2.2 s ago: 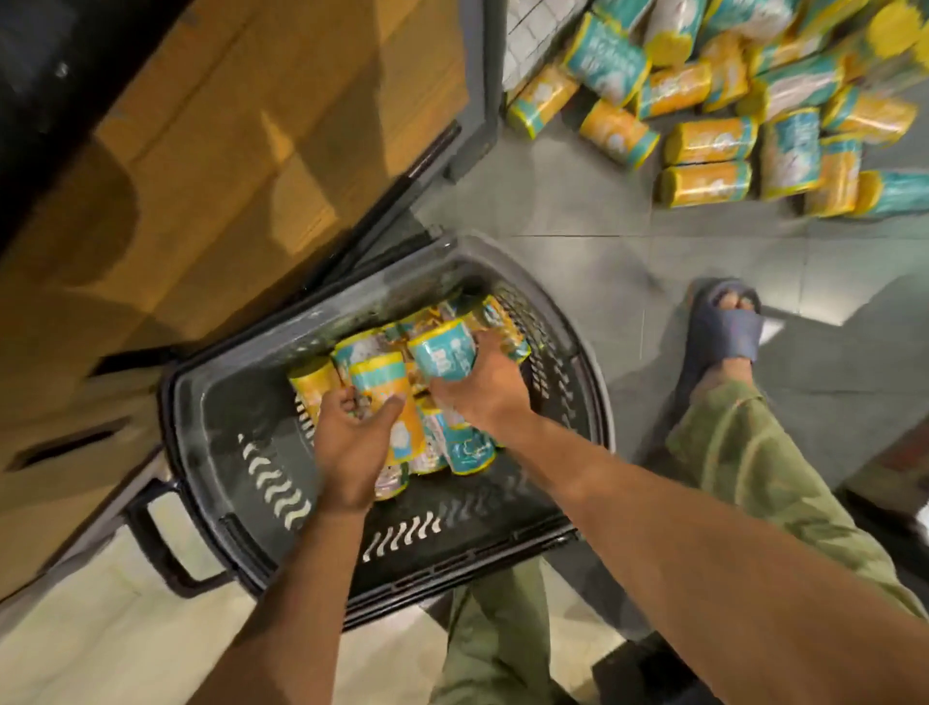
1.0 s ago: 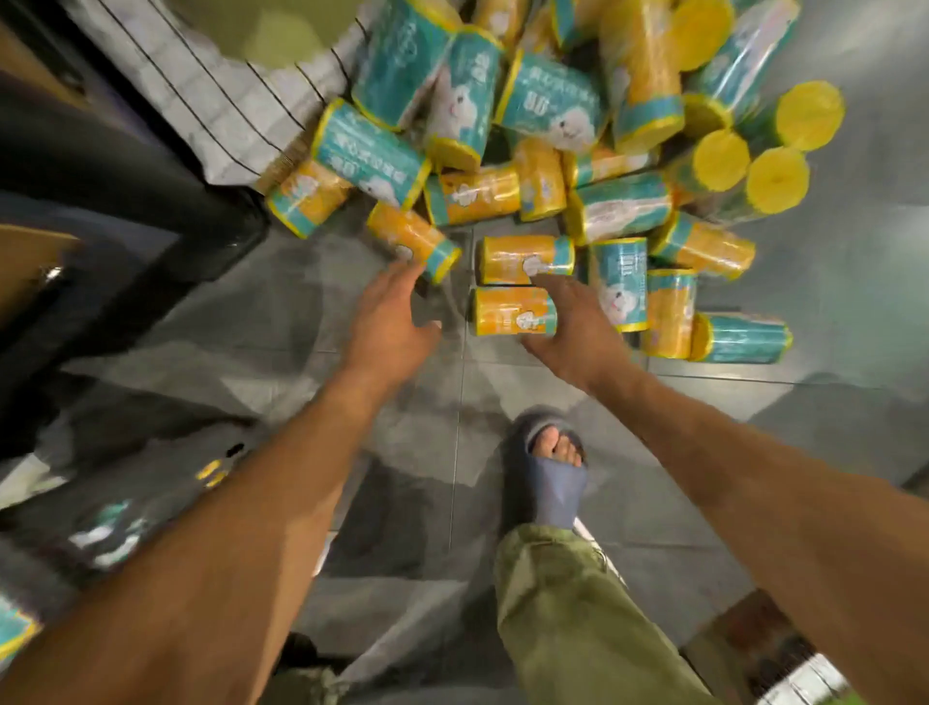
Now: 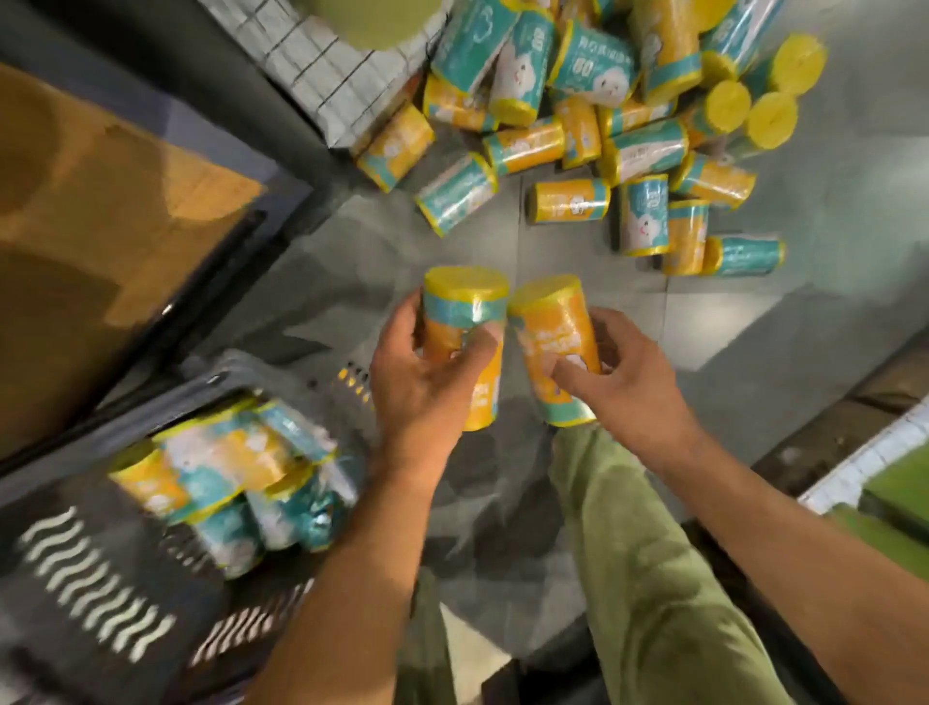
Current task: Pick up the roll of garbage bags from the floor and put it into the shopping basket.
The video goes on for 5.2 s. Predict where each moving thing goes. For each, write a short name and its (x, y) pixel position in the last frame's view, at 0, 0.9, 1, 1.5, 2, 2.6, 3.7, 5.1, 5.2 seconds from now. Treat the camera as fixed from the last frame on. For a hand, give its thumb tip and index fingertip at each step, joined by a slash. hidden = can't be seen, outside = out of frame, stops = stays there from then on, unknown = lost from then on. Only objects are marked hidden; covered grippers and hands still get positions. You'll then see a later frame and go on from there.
orange garbage bag roll: (464, 346) (172, 566) (172, 566) (172, 566) hidden hidden hidden hidden hidden
orange garbage bag roll: (557, 349) (235, 547) (235, 547) (235, 547) hidden hidden hidden hidden hidden
orange garbage bag roll: (568, 201) (568, 201) (568, 201) (568, 201) (555, 194) (541, 151) hidden hidden hidden
teal garbage bag roll: (457, 193) (457, 193) (457, 193) (457, 193) (457, 193) (457, 193) (457, 193) (418, 180) (331, 161)
teal garbage bag roll: (521, 65) (521, 65) (521, 65) (521, 65) (521, 65) (521, 65) hidden (553, 104) (520, 135)
left hand: (493, 331)/(464, 303) (159, 613)/(137, 591) (211, 603)/(180, 574) (477, 264)/(432, 233) (427, 181)/(395, 137) (424, 185)/(379, 144) (279, 565)/(208, 586) (439, 226)/(378, 186) (383, 230)/(304, 184)
right hand: (548, 362)/(562, 328) (268, 558)/(279, 545) (343, 512)/(350, 492) (595, 238)/(610, 191) (546, 221)/(543, 179) (547, 189)/(533, 135) (305, 403)/(220, 396) (503, 106)/(481, 6) (458, 115)/outside

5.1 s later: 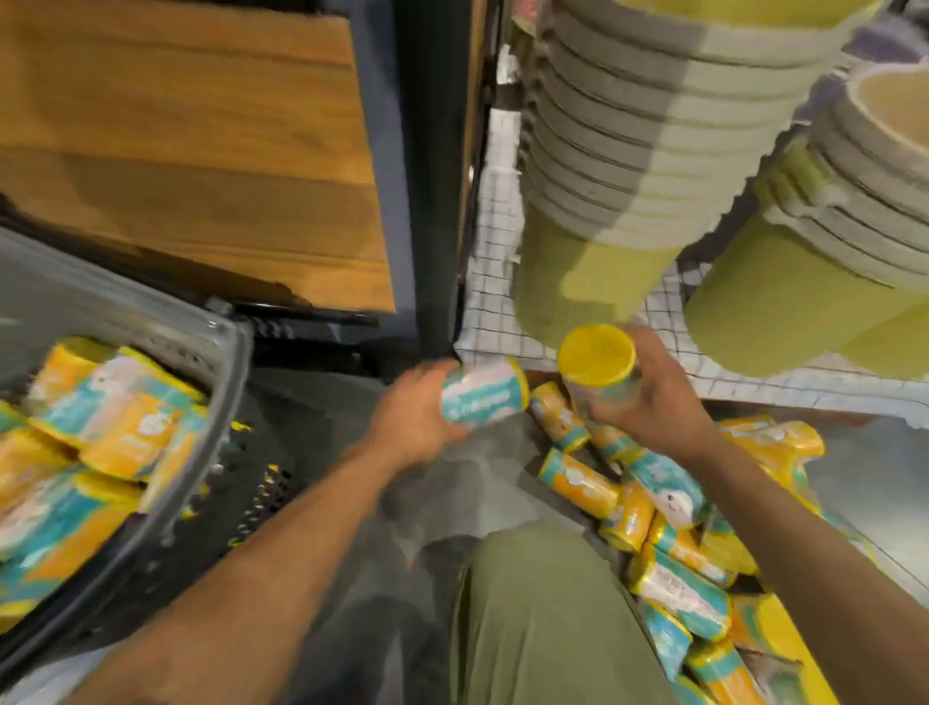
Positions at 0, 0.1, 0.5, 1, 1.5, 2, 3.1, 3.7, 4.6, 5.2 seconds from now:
grey shopping basket: (109, 451) (109, 451) (109, 451) (109, 451) (125, 422) (173, 443) (246, 437) (275, 423) (348, 431) (329, 457)
teal garbage bag roll: (479, 392) (446, 308) (11, 393) (424, 402) stops
teal garbage bag roll: (599, 371) (566, 320) (140, 331) (333, 516) stops
left hand: (460, 427)/(451, 366) (422, 360)/(412, 297) outside outside outside outside outside (65, 554)/(33, 496) (171, 574)/(110, 521) (671, 672)/(686, 648)
right hand: (572, 388)/(600, 328) (536, 346)/(578, 284) (112, 382)/(51, 269) (93, 501)/(106, 455) (152, 503)/(209, 498) (266, 454)/(297, 477) (429, 453)/(428, 349) (508, 478)/(523, 387) (570, 456)/(588, 367) outside

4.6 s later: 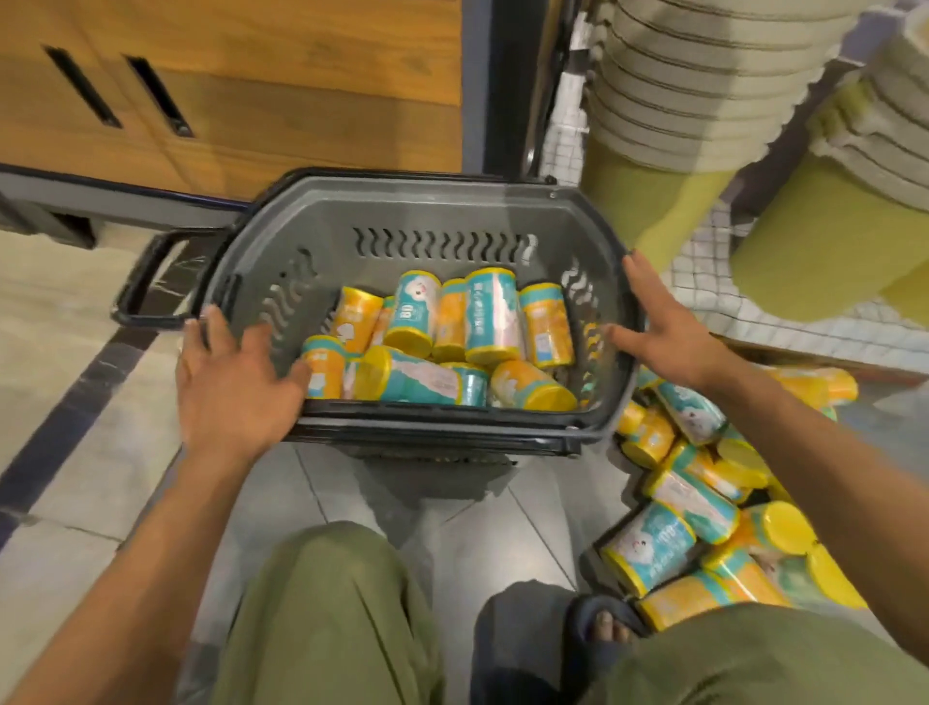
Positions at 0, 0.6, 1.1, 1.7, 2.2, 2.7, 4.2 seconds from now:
grey shopping basket: (421, 313) (400, 333) stops
teal garbage bag roll: (649, 548) (649, 548) (653, 545) (658, 335) (470, 359) (470, 372) (470, 372)
teal garbage bag roll: hidden (742, 700) (717, 688) (879, 364) (544, 331) (562, 344) (562, 344)
orange garbage bag roll: (650, 438) (650, 438) (650, 438) (650, 438) (650, 438) (650, 438) (626, 478)
orange garbage bag roll: (688, 599) (688, 599) (688, 599) (688, 599) (688, 599) (688, 599) (680, 618)
left hand: (303, 366)/(261, 333) (664, 465)/(678, 452) (671, 586)/(640, 540) (723, 405)/(670, 318) (471, 353)/(455, 331) (694, 488)/(712, 453) (634, 503)/(613, 476)
right hand: (602, 328)/(624, 258) (748, 615)/(761, 603) outside/(727, 685) (885, 392)/(842, 341) (562, 334)/(568, 314) (786, 561)/(795, 555) (685, 608)/(701, 607)

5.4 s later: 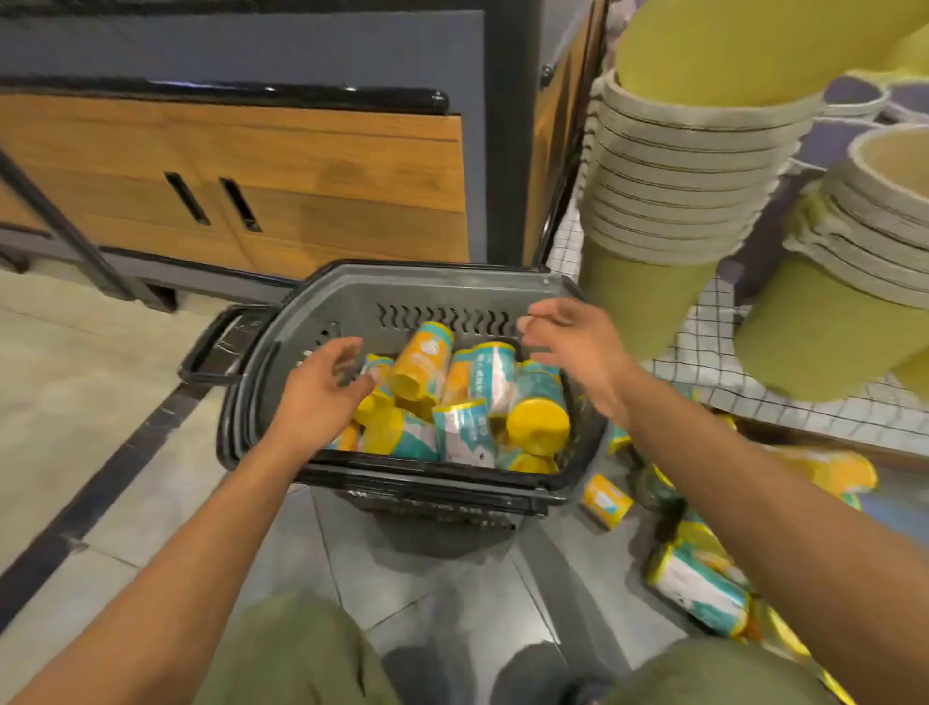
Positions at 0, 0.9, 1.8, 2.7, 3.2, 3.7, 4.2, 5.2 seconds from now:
teal garbage bag roll: (664, 402) (664, 402) (651, 413) (396, 340) (405, 359) stops
teal garbage bag roll: (700, 589) (700, 589) (677, 594) (482, 343) (451, 366) stops
orange garbage bag roll: (605, 500) (605, 500) (605, 500) (605, 500) (605, 500) (604, 492) (632, 530) (354, 406)
orange garbage bag roll: (779, 697) (779, 697) (779, 697) (779, 697) (779, 697) (755, 682) outside (425, 420)
left hand: (385, 377)/(368, 344) (671, 510)/(669, 471) (654, 442)/(647, 399) (396, 337)/(374, 327) (638, 425)/(632, 364) (610, 533)/(604, 477) (640, 568)/(631, 525) (402, 394)/(398, 369)
right hand: (533, 323)/(540, 316) (687, 613)/(711, 576) (675, 608)/(703, 576) (478, 329)/(483, 342) (762, 483)/(784, 450) outside/(776, 674) outside (583, 404)/(584, 377)

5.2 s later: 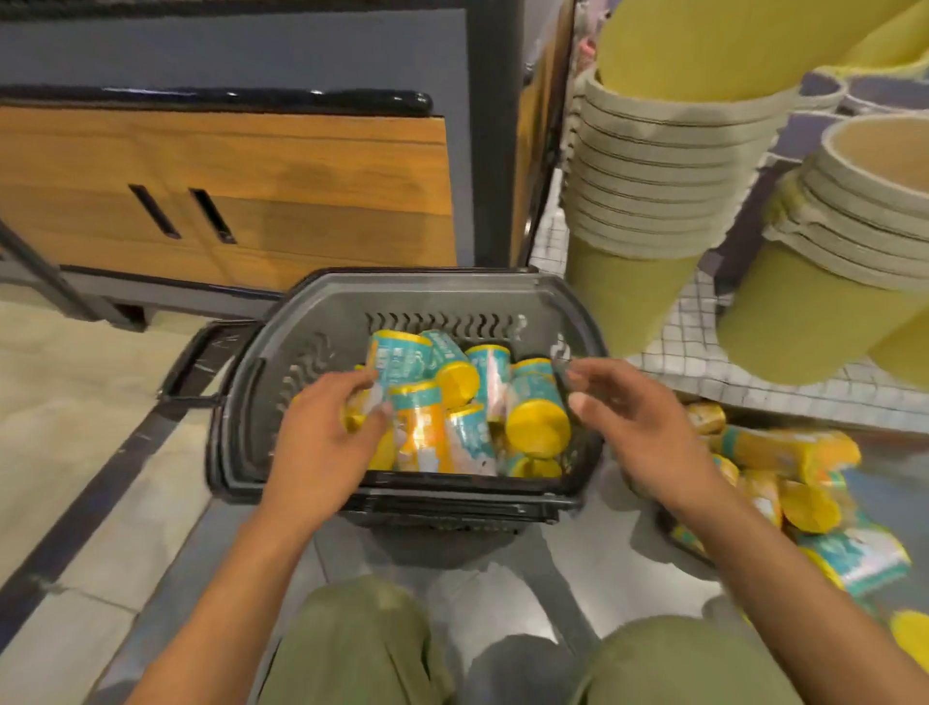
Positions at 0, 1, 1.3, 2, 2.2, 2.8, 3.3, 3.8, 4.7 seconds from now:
teal garbage bag roll: hidden (654, 462) (669, 486) (477, 350) (468, 350) stops
teal garbage bag roll: hidden (842, 659) (855, 655) (535, 334) (530, 348) stops
orange garbage bag roll: (703, 495) (703, 495) (703, 495) (703, 495) (703, 495) (700, 487) (716, 421) (327, 373) hidden
orange garbage bag roll: (751, 517) (751, 517) (751, 517) (751, 517) (751, 517) (748, 503) (799, 463) (487, 380) (494, 432)
left hand: (404, 407)/(397, 380) (674, 496)/(666, 438) (708, 515)/(681, 449) (488, 308)/(474, 313) (556, 348)/(543, 315) (728, 512)/(690, 494) (745, 462)/(721, 411) (340, 409)/(318, 389) (705, 556)/(702, 511)
right hand: (590, 406)/(588, 378) (817, 665)/(874, 637) (843, 645)/(916, 619) (571, 282)/(583, 280) (704, 370)/(715, 356) (731, 517)/(768, 523) (794, 477)/(804, 455) (475, 400)/(495, 371) (773, 625)/(823, 600)

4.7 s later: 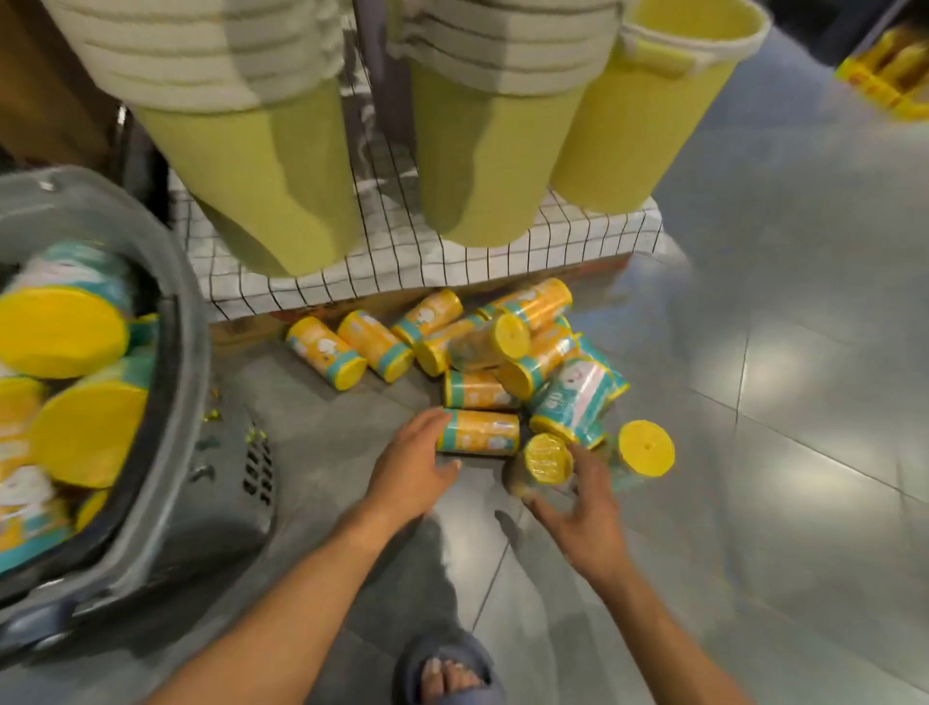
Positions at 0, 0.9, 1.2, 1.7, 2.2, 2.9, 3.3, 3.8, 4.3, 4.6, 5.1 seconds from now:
orange garbage bag roll: (478, 432) (374, 407) outside outside outside outside outside outside outside outside hidden
orange garbage bag roll: (543, 465) (519, 367) outside hidden hidden hidden hidden hidden hidden hidden hidden
teal garbage bag roll: (572, 398) (572, 398) (572, 398) (572, 398) (572, 398) (426, 482) (418, 484) outside outside outside hidden
teal garbage bag roll: (588, 433) (588, 433) (588, 433) (588, 433) (588, 433) (547, 448) (526, 380) outside outside outside hidden
left hand: (456, 465)/(446, 417) (346, 508)/(294, 402) outside outside (372, 424)/(358, 354) (437, 520)/(408, 499) (399, 567)/(374, 476) outside outside (216, 352)/(185, 255) (475, 487)/(464, 433)
right hand: (527, 503)/(562, 453) (472, 323)/(479, 287) outside outside (496, 415)/(505, 385) (524, 457)/(561, 448) (485, 348)/(491, 350) outside (46, 242)/(76, 196) (505, 318)/(508, 279) (524, 442)/(535, 410)

